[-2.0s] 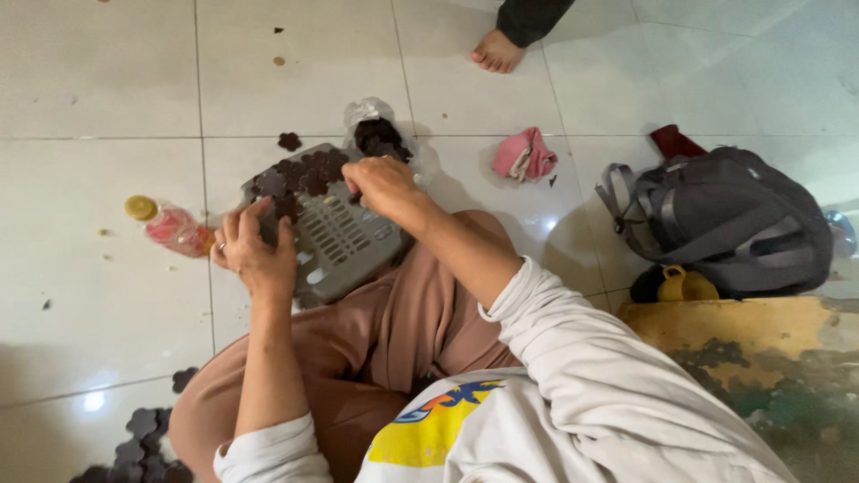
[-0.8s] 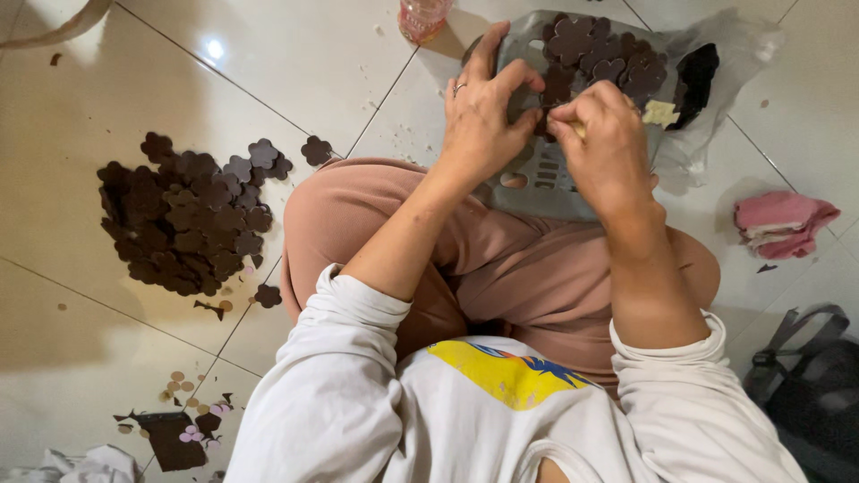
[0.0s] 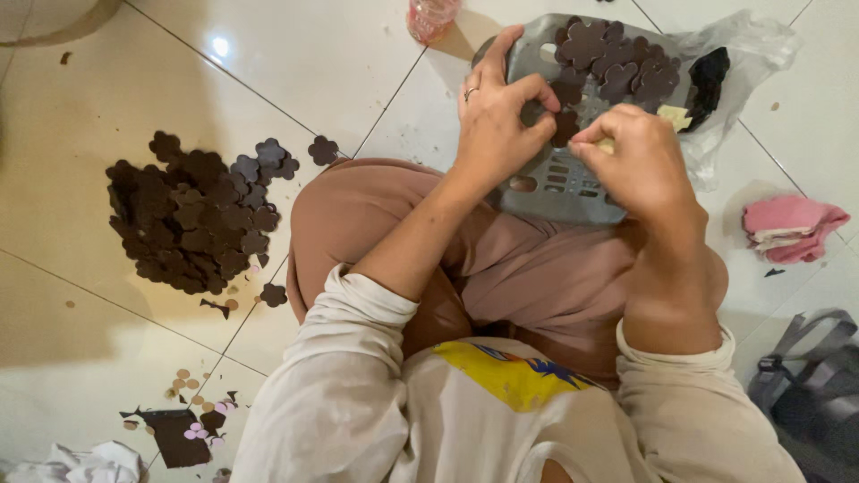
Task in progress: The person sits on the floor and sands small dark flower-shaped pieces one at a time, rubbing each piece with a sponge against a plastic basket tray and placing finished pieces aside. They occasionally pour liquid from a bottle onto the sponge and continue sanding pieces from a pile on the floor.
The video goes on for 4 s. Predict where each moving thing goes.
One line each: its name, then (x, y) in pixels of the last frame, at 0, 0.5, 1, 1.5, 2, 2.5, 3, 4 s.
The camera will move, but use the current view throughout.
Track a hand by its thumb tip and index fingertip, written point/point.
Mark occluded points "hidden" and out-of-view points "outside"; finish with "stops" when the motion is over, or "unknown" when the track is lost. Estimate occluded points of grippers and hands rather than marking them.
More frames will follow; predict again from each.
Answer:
yellow sponge: (603, 145) (596, 126) (584, 106) (556, 103) (561, 100) (566, 97) (571, 95) (567, 113)
dark flower-shaped piece: (564, 127) (562, 116) (552, 111) (544, 112) (543, 107) (541, 102) (540, 96) (539, 111)
left hand: (548, 122)/(548, 106) (550, 107)/(551, 88) (552, 96)/(554, 79) (550, 94)/(554, 73) (550, 89)/(550, 62) stops
right hand: (578, 145)/(584, 137) (567, 127)/(575, 118) (559, 97)/(570, 92) (551, 117)/(550, 109) (546, 111)/(545, 105) (542, 108)/(538, 102) (556, 92)/(565, 77) (548, 108)/(552, 97)

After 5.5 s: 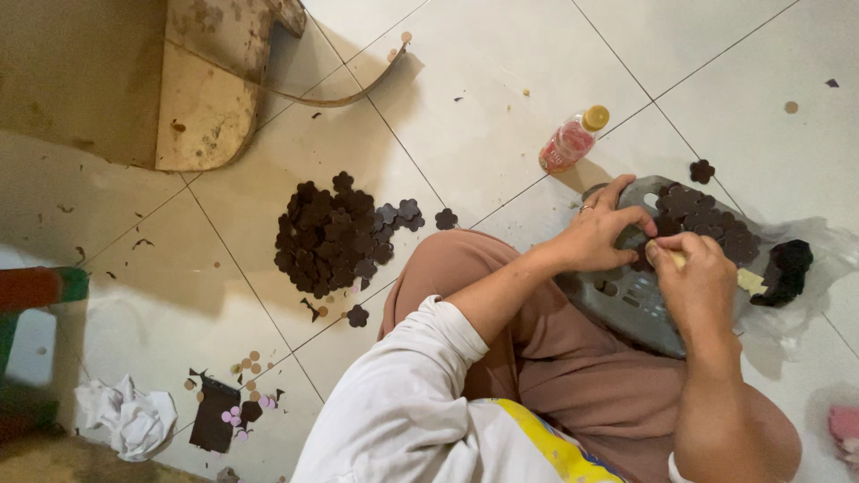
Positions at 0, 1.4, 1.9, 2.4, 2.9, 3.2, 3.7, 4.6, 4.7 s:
yellow sponge: (672, 258) (671, 253) (673, 253) (686, 241) (660, 241) (666, 239) (665, 242) (658, 245) (657, 244)
left hand: (642, 259)/(665, 221) (644, 261)/(679, 187) (648, 259)/(688, 181) (650, 255)/(668, 154) (647, 256)/(647, 151) stops
right hand: (647, 243)/(660, 239) (646, 239)/(656, 233) (653, 237)/(661, 233) (667, 228)/(676, 223) (643, 228)/(649, 226) (652, 223)/(658, 220) (648, 227)/(653, 225) (637, 230)/(644, 226) (638, 228)/(645, 225)

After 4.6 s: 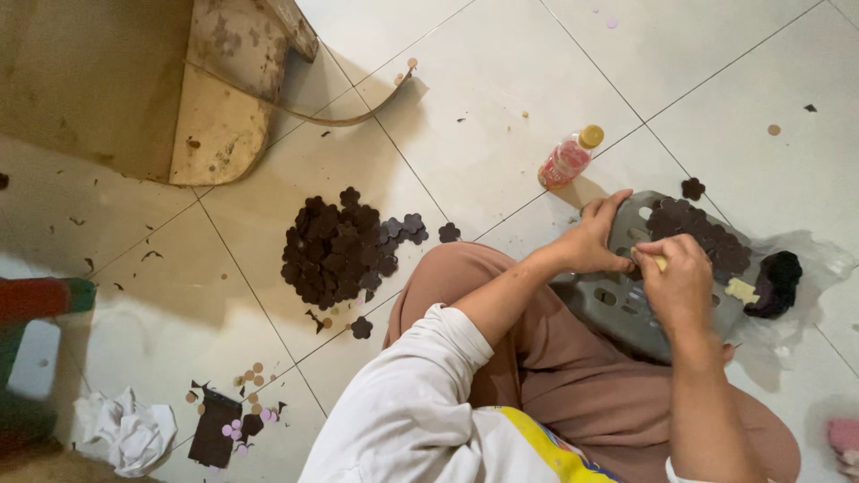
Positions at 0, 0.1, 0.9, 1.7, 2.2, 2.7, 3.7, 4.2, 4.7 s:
yellow sponge: (655, 262) (654, 261) (666, 249) (650, 244) (653, 247) (647, 242) (656, 250) (666, 275) (667, 293)
left hand: (647, 272)/(642, 171) (647, 272)/(642, 171) (643, 268)/(642, 170) (641, 266)/(641, 169) (642, 270)/(642, 171) (641, 269)/(641, 172) (644, 271)/(645, 173) (637, 284)/(642, 188) (634, 284)/(638, 192)
right hand: (634, 247)/(641, 243) (635, 245)/(641, 242) (649, 235)/(652, 232) (637, 228)/(637, 221) (640, 241)/(644, 224) (648, 236)/(645, 226) (652, 241)/(654, 241) (657, 266)/(658, 264) (645, 285)/(645, 279)

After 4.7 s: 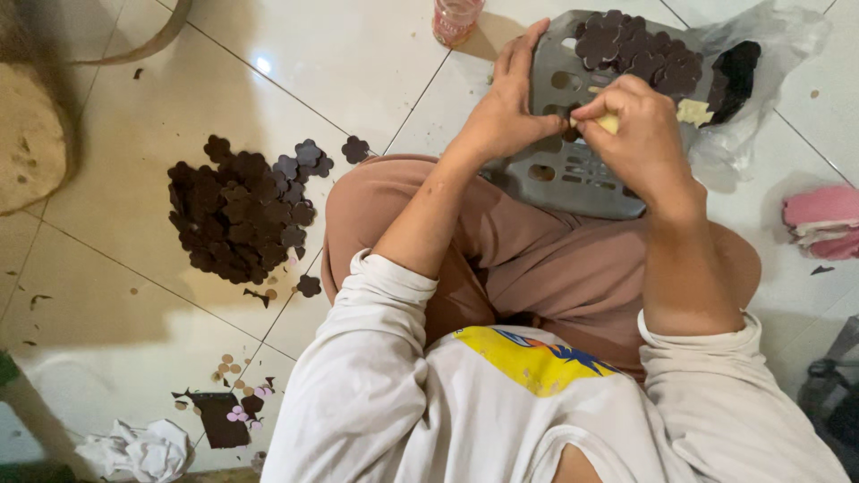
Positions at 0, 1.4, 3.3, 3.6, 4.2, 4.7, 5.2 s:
yellow sponge: (607, 122) (680, 75) (673, 6) (674, 2) (662, 0) (649, 28) (613, 68)
dark flower-shaped piece: (573, 125) (563, 92) (531, 60) (531, 60) (531, 60) (536, 72) (537, 82)
left hand: (570, 124)/(551, 2) (557, 107)/(560, 67) unknown
right hand: (582, 121)/(581, 114) (716, 53)/(694, 40) outside outside outside outside/(657, 2) (618, 65)/(624, 30)

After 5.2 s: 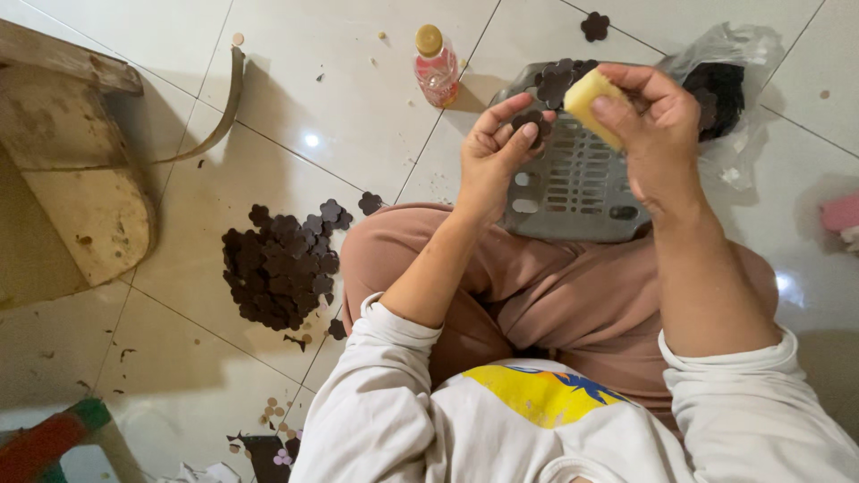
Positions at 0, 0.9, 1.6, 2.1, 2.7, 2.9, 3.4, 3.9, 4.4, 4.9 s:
yellow sponge: (595, 106) (592, 125) (595, 136) (600, 134) (602, 140) (598, 144) (613, 134) (589, 140) (602, 138) (602, 135)
dark flower-shaped piece: (530, 127) (558, 145) (558, 149) (563, 150) (560, 150) (562, 155) (578, 161) (550, 141) (556, 144) (557, 142)
left hand: (529, 126)/(529, 104) (550, 145)/(568, 124) (551, 152)/(569, 137) (558, 159)/(572, 142) (556, 154)/(574, 134) (558, 161)/(571, 141) (575, 171)/(586, 151) (547, 147)/(564, 125) (551, 153)/(566, 132) (550, 146)/(570, 124)
right hand: (597, 103)/(599, 73) (579, 112)/(585, 108) (565, 128)/(564, 125) (575, 120)/(575, 123) (586, 135)/(579, 129) (567, 139)/(572, 134) (587, 123)/(595, 123) (562, 143)/(570, 137) (575, 127)/(587, 126) (583, 132)/(589, 122)

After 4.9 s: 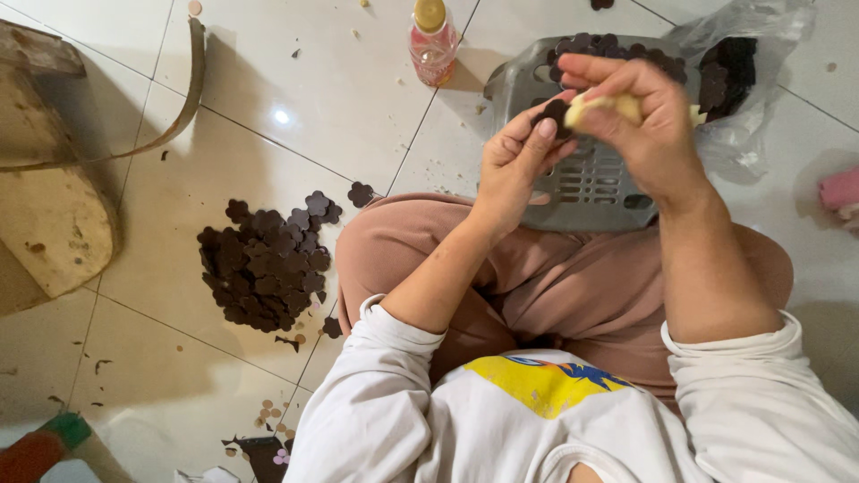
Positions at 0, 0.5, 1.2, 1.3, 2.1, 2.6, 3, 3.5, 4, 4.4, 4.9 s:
yellow sponge: (605, 111) (606, 101) (627, 86) (616, 93) outside (801, 255) hidden hidden hidden outside (636, 211)
gray plastic basket: (585, 137) (585, 137) (585, 137) (585, 137) (618, 101) (625, 75) (619, 79) (605, 98) (583, 169) (588, 183) (576, 196)
dark flower-shaped piece: (553, 118) (569, 132) (562, 112) (561, 111) hidden hidden hidden hidden hidden hidden hidden
left hand: (546, 124)/(566, 98) (559, 138)/(574, 116) (549, 117)/(556, 91) (550, 114)/(556, 92) (555, 32)/(566, 9) outside outside (544, 17)/outside (544, 129)/(535, 126) (558, 151)/(543, 146) (599, 4)/outside
right hand: (586, 109)/(591, 97) (583, 88)/(594, 84) (611, 73)/(621, 62) (602, 80)/(613, 71) outside (823, 237)/(826, 237) (759, 251)/(767, 237) (846, 254)/outside (843, 253)/outside outside (627, 204)/(659, 179)

